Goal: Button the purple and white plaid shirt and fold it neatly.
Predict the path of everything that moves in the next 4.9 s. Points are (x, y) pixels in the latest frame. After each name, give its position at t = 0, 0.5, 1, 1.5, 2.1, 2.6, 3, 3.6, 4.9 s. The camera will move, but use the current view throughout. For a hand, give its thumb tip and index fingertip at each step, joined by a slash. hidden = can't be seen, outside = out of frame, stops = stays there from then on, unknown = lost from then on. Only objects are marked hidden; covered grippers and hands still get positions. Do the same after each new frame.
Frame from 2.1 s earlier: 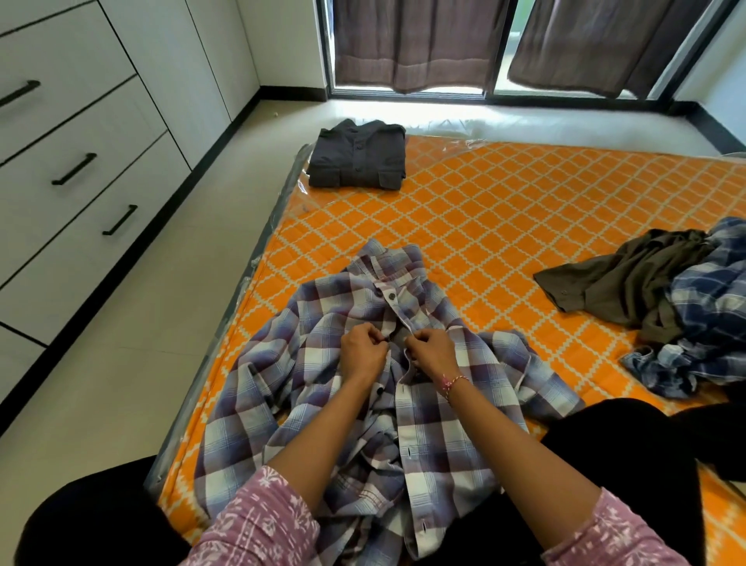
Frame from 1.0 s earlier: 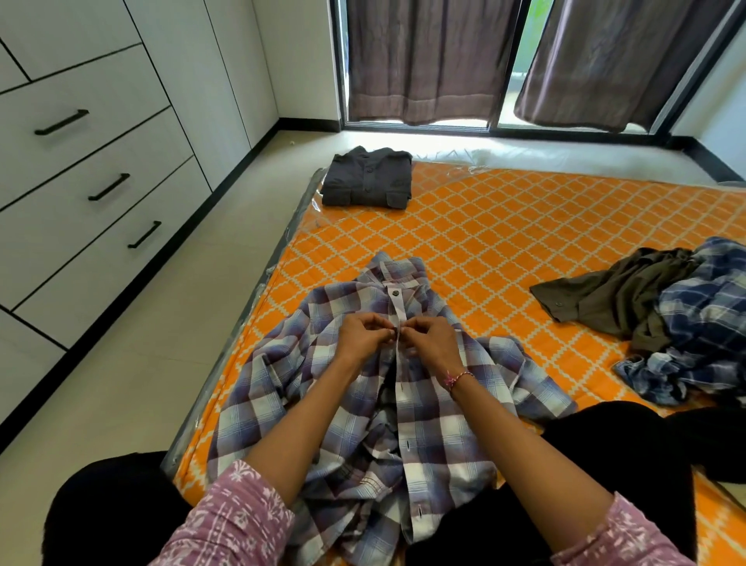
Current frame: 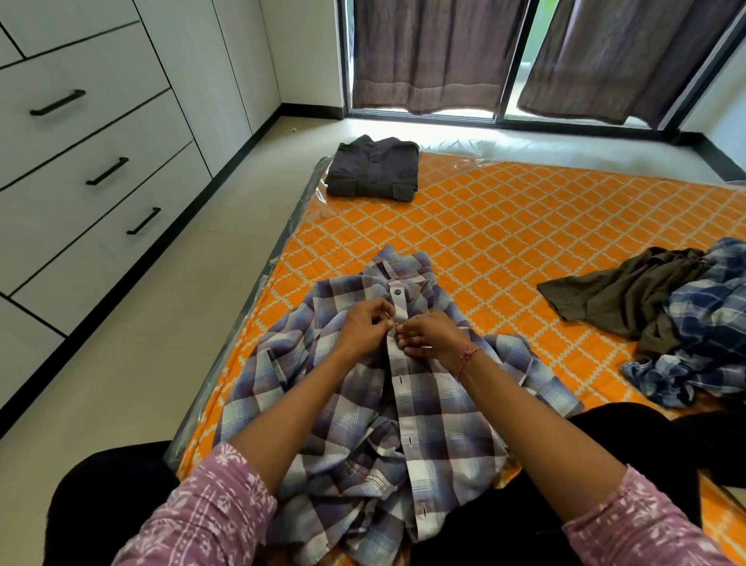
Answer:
left hand: (387, 323)/(393, 317) (379, 340)/(384, 339) (373, 362)/(369, 358) (374, 366)/(372, 364) (382, 379)/(369, 378) (395, 373)/(393, 382) (396, 377)/(398, 384) (398, 363)/(403, 368) (401, 357)/(387, 368)
right hand: (399, 327)/(396, 334) (409, 312)/(408, 316) (398, 376)/(412, 365) (416, 377)/(418, 384) (419, 376)/(424, 381) (401, 374)/(403, 385) (402, 379)/(398, 387) (405, 362)/(405, 363) (420, 313)/(420, 320)

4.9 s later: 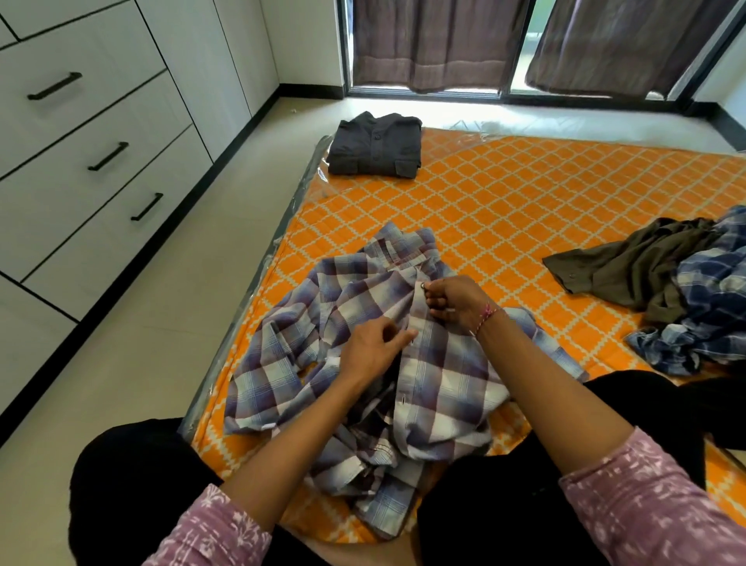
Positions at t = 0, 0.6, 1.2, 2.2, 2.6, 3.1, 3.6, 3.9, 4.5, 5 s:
purple and white plaid shirt: (402, 368) (392, 371) (391, 374) (406, 389) (412, 389) (410, 387) (410, 387) (411, 381) (408, 386) (409, 377)
left hand: (406, 329)/(392, 341) (389, 333)/(388, 334) (385, 347)/(389, 351) (419, 353)/(419, 351) (418, 346)/(414, 346) (413, 346)/(414, 344) (419, 337)/(419, 357) (412, 333)/(414, 354) (421, 336)/(422, 348) (417, 336)/(419, 351)
right hand: (425, 286)/(425, 292) (400, 344)/(417, 348) (427, 365)/(426, 369) (426, 361)/(422, 359) (418, 357)/(418, 355) (418, 350)/(419, 350) (422, 351)/(428, 354) (426, 340)/(426, 348) (425, 353)/(431, 354) (425, 336)/(427, 345)

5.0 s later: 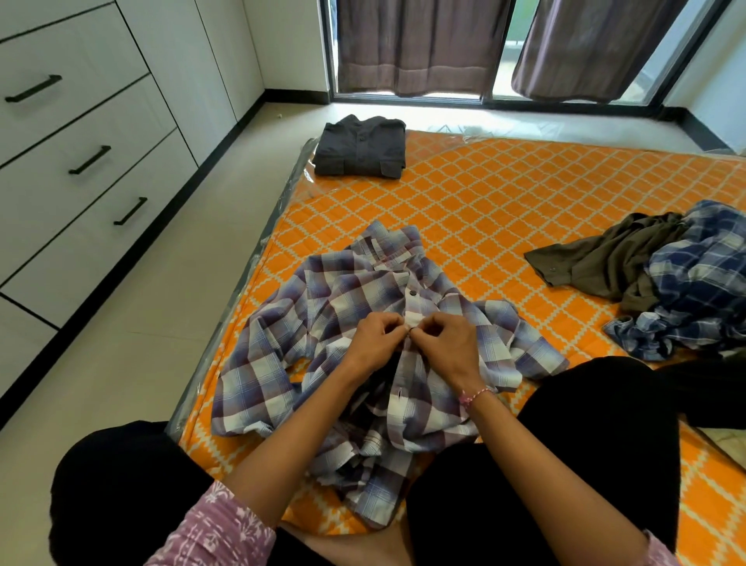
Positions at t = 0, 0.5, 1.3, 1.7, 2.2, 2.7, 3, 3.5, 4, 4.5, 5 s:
purple and white plaid shirt: (396, 368) (399, 366) (390, 330) (387, 377) (393, 358) (360, 340) (400, 369) stops
left hand: (404, 328)/(406, 342) (398, 320)/(398, 316) (386, 351)/(393, 350) (392, 349)/(397, 350) (411, 288)/(418, 282) (430, 332)/(436, 327) (425, 316)/(430, 313) (425, 315)/(428, 311) (423, 320)/(427, 314) (418, 319)/(426, 311) (424, 320)/(423, 317)
right hand: (411, 327)/(413, 335) (433, 287)/(433, 295) (400, 375)/(415, 371) (417, 368)/(419, 371) (431, 258)/(427, 250) (439, 328)/(441, 315) (438, 309)/(448, 299) (431, 315)/(446, 305) (442, 317)/(440, 314) (426, 318)/(425, 323) (420, 321)/(421, 341)

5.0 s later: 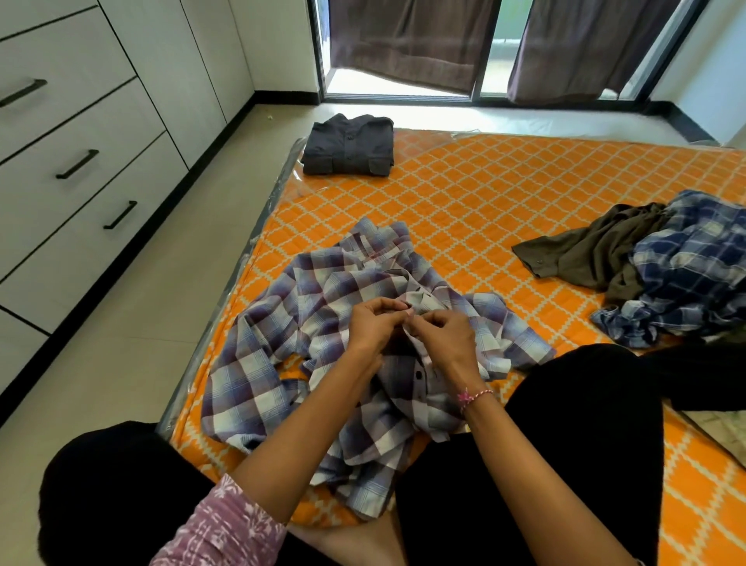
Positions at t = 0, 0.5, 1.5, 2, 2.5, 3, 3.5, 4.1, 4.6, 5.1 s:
purple and white plaid shirt: (390, 364) (384, 363) (337, 348) (341, 346) (341, 340) (337, 338) (380, 358) (353, 337) (359, 339) (343, 341)
left hand: (411, 312)/(409, 309) (407, 318)/(404, 307) (407, 311)/(404, 308) (412, 307)/(410, 306) (421, 313)/(417, 307) (411, 304)/(417, 307) (405, 292)/(409, 297) (416, 321)/(420, 317) (426, 317)/(427, 315) (418, 324)/(421, 325)
right hand: (406, 313)/(407, 332) (421, 325)/(421, 332) (422, 317)/(414, 328) (414, 316)/(409, 320) (420, 312)/(424, 313) (420, 302)/(423, 307) (413, 290)/(411, 292) (428, 278)/(440, 289) (451, 315)/(454, 321) (432, 322)/(432, 330)

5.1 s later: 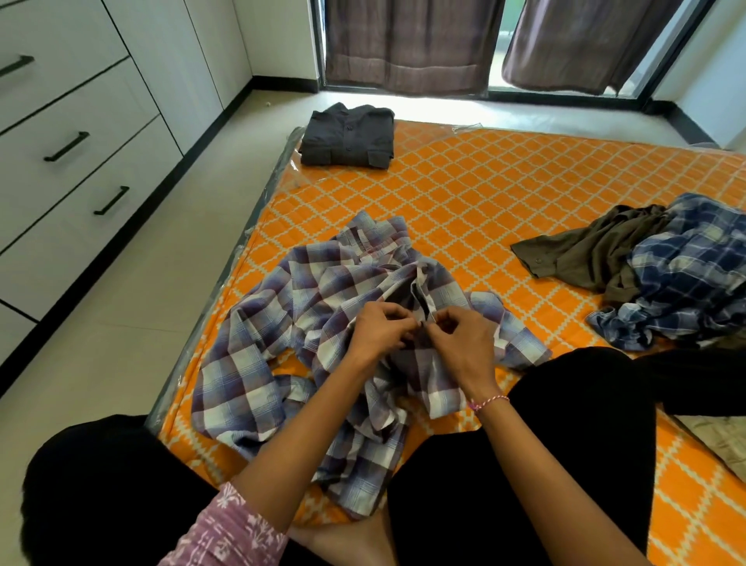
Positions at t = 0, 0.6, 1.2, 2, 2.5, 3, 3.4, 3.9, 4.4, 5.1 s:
purple and white plaid shirt: (338, 338) (344, 337) (347, 339) (358, 342) (361, 346) (367, 339) (374, 301) (381, 207) (415, 122) (407, 111)
left hand: (415, 322)/(418, 324) (423, 324)/(425, 323) (422, 313)/(419, 306) (395, 410)/(405, 402) (332, 237)/(323, 228) (331, 252)/(325, 251) (326, 199)/(321, 194) (309, 39)/(315, 60) outside outside
right hand: (429, 321)/(429, 329) (435, 325)/(429, 334) (427, 316)/(428, 320) (428, 290)/(434, 294) (417, 248)/(424, 248) (414, 268)/(418, 268) (436, 203)/(431, 217) (492, 58)/(493, 58) outside outside

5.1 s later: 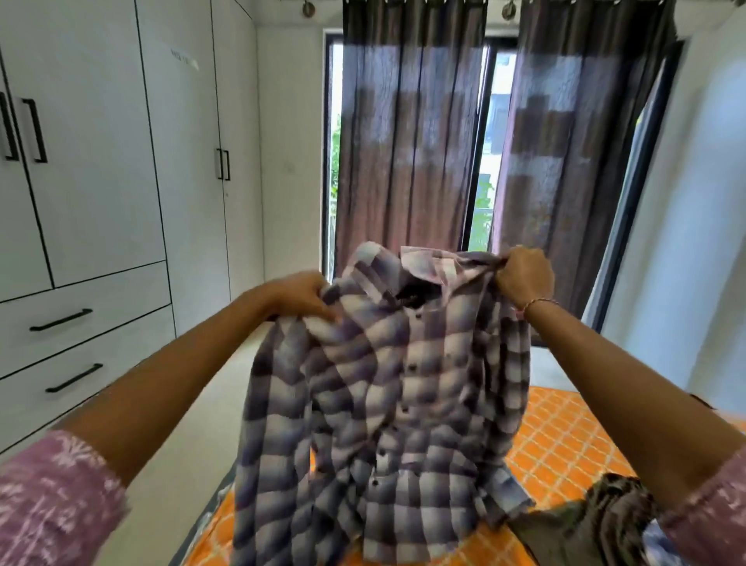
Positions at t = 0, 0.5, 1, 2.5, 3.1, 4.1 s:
purple and white plaid shirt: (390, 408) (378, 425) (358, 446) (375, 328) (380, 502) (379, 541)
left hand: (341, 313)/(324, 316) (319, 310)/(313, 315) (277, 348)/(272, 353) (285, 324)/(283, 316) outside outside
right hand: (509, 268)/(504, 264) (470, 320)/(464, 321) (444, 357)/(455, 352) (468, 313)/(465, 292) outside outside

